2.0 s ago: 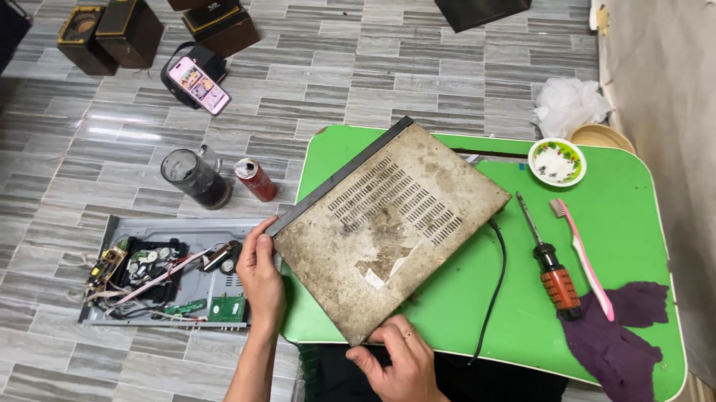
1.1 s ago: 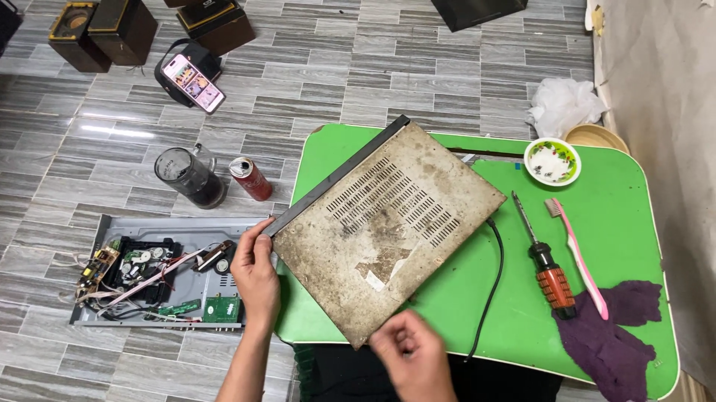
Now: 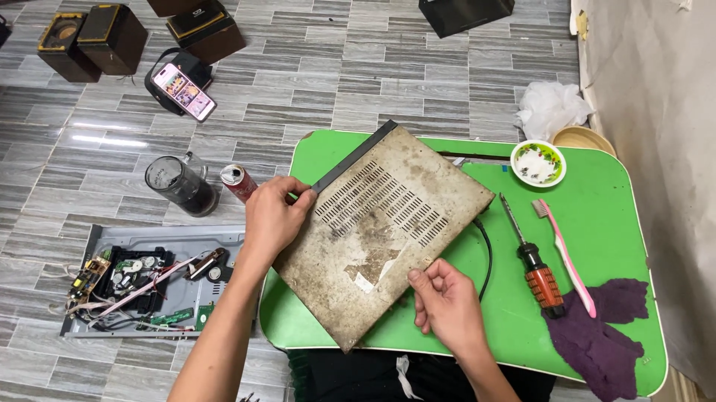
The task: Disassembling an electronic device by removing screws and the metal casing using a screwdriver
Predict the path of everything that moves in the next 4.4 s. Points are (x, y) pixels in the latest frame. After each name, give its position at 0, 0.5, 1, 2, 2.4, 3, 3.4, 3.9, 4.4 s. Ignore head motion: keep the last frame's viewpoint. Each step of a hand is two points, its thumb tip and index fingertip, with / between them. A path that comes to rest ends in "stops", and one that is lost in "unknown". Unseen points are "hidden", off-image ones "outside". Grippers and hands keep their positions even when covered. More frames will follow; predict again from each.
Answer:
left hand: (310, 194)/(305, 194) (311, 195)/(304, 197) (310, 196)/(303, 197) (313, 190)/(300, 191) (345, 172)/(338, 153) (374, 152)/(367, 134) (403, 140)/(374, 132) (416, 134)/(377, 134) (419, 137)/(378, 134)
right hand: (412, 274)/(419, 289) (412, 273)/(421, 289) (410, 275)/(419, 292) (412, 274)/(420, 288) (425, 254)/(426, 280) (438, 241)/(437, 267) (443, 235)/(439, 257) (455, 230)/(448, 248) (454, 228)/(448, 247)

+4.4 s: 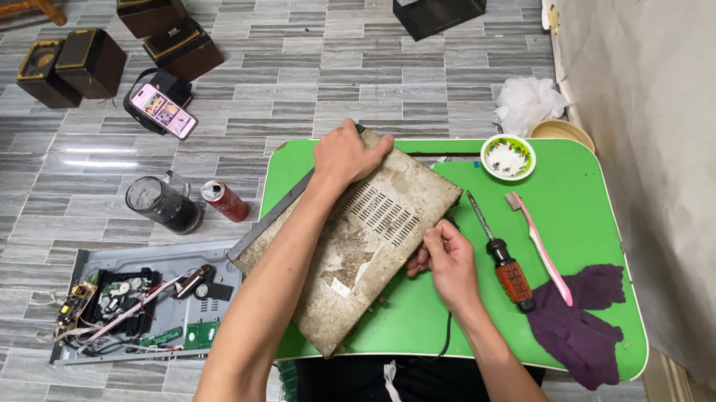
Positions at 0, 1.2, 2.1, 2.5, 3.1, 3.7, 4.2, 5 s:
left hand: (391, 140)/(352, 139) (365, 134)/(363, 133) (353, 133)/(360, 136) (351, 132)/(359, 133) (356, 128)/(358, 128) (356, 131)/(359, 130) (355, 129)/(357, 130) (346, 125)/(358, 136)
right hand: (429, 227)/(426, 246) (424, 234)/(431, 242) (428, 236)/(433, 242) (429, 236)/(434, 240) (433, 232)/(438, 232) (418, 235)/(432, 225) (417, 239)/(431, 227) (413, 249)/(434, 246)

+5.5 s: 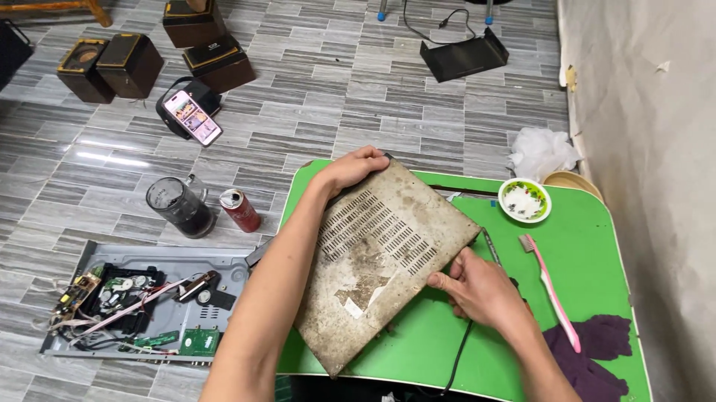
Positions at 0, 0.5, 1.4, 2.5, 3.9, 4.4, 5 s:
dirty beige metal-cased electronic device: (366, 261) (365, 260) (363, 255) (368, 240) stops
orange and black handled screwdriver: (499, 264) (499, 264) (499, 264) (570, 322) outside outside outside
left hand: (388, 159)/(387, 160) (387, 161)/(389, 160) (374, 160)/(370, 152) (484, 185)/(485, 179) (475, 385)/(478, 376) (446, 401)/(447, 396) outside/(427, 391)
right hand: (429, 280)/(456, 283) (427, 281)/(453, 285) (545, 228)/(540, 228) (540, 362)/(552, 319) outside unknown

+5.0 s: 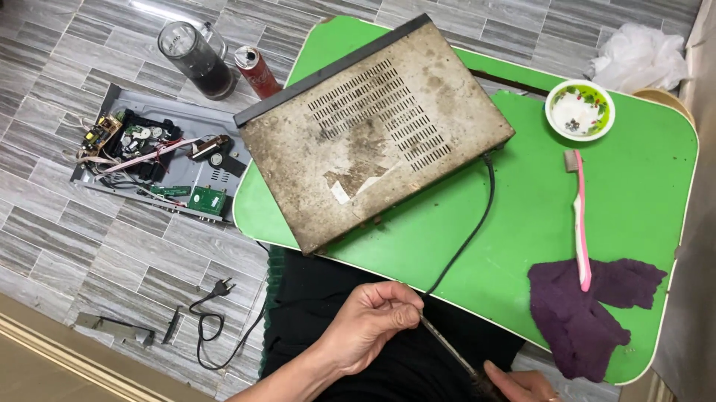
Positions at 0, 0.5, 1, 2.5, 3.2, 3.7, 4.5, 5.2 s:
dirty beige metal-cased electronic device: (374, 134) (374, 134) (374, 134) (374, 134) (374, 134) (385, 146) stops
orange and black handled screwdriver: (464, 366) (448, 360) (399, 342) (551, 347) (558, 297) (417, 281) (393, 246) (371, 314)
left hand: (415, 317)/(418, 307) (390, 297)/(398, 290) (348, 280)/(355, 272) (430, 248)/(433, 242) (259, 201)/(240, 164) (246, 132)/(266, 112) (245, 140)/(268, 116) (245, 142)/(264, 116)
right hand: (498, 392)/(494, 381) outside/(471, 363) (407, 373)/(409, 330) (546, 380)/(567, 341) (537, 305)/(575, 276) (402, 279)/(384, 311) (381, 259)/(379, 263) (360, 320)/(362, 325)

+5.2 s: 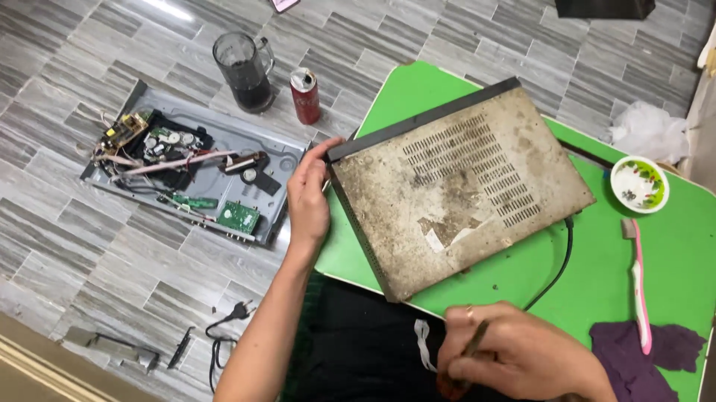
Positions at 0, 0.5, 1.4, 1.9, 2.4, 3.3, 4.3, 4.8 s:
dirty beige metal-cased electronic device: (456, 190) (458, 188) (456, 188) (460, 190) (464, 190) (535, 262) (541, 265) (537, 268)
orange and black handled screwdriver: (464, 360) (447, 356) (423, 307) (435, 299) (446, 310) (693, 384) outside (682, 399)
left hand: (321, 164)/(340, 141) (323, 165)/(341, 141) (336, 174)/(342, 140) (338, 180)/(345, 144) (340, 185)/(342, 141) (396, 297)/(389, 231) (431, 276)/(430, 175) (460, 315)/(425, 192)
right hand: (450, 365)/(451, 370) (441, 358)/(432, 357) (405, 300)/(409, 272) (407, 299)/(412, 277) (417, 305)/(439, 271) (651, 378)/(667, 313) (615, 389)/(676, 314) (611, 387)/(664, 309)

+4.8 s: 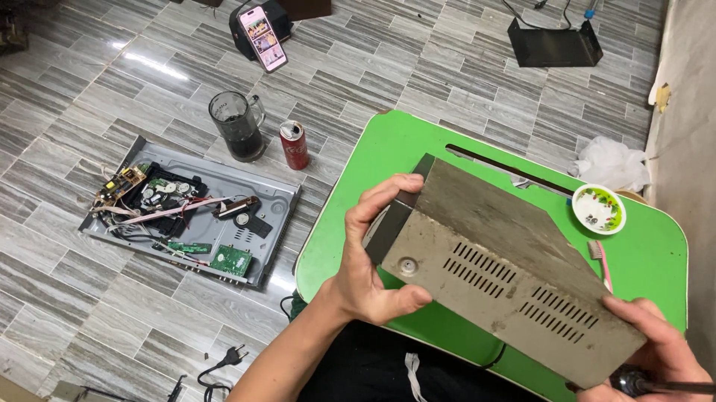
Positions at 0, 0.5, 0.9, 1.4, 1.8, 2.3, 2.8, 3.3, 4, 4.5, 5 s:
dirty beige metal-cased electronic device: (503, 274) (495, 279) (510, 227) (500, 197) (482, 198) (494, 187) (508, 187) (536, 200) (527, 208) (524, 206) (534, 208)
orange and black handled screwdriver: (635, 382) (622, 384) (671, 303) (665, 240) (632, 239) (647, 204) (649, 183) (637, 180) (623, 198) (615, 210) (618, 216)
left hand: (431, 294)/(397, 194) (415, 285)/(388, 197) (426, 221)/(377, 130) (437, 203)/(430, 138) (433, 192)/(418, 140) (444, 164)/(478, 77) (555, 166)/(610, 78) (534, 185)/(644, 123) (564, 191)/(612, 139) (557, 197)/(614, 150) (571, 208)/(616, 154)
right hand: (579, 380)/(610, 302) (585, 386)/(603, 315) (631, 311)/(631, 194) (604, 238)/(636, 141) (560, 229)/(610, 161) (570, 201)/(626, 112) (575, 174)/(643, 97) (571, 194)/(624, 119) (558, 222)/(606, 136) (551, 228)/(603, 145) (552, 231)/(608, 149)

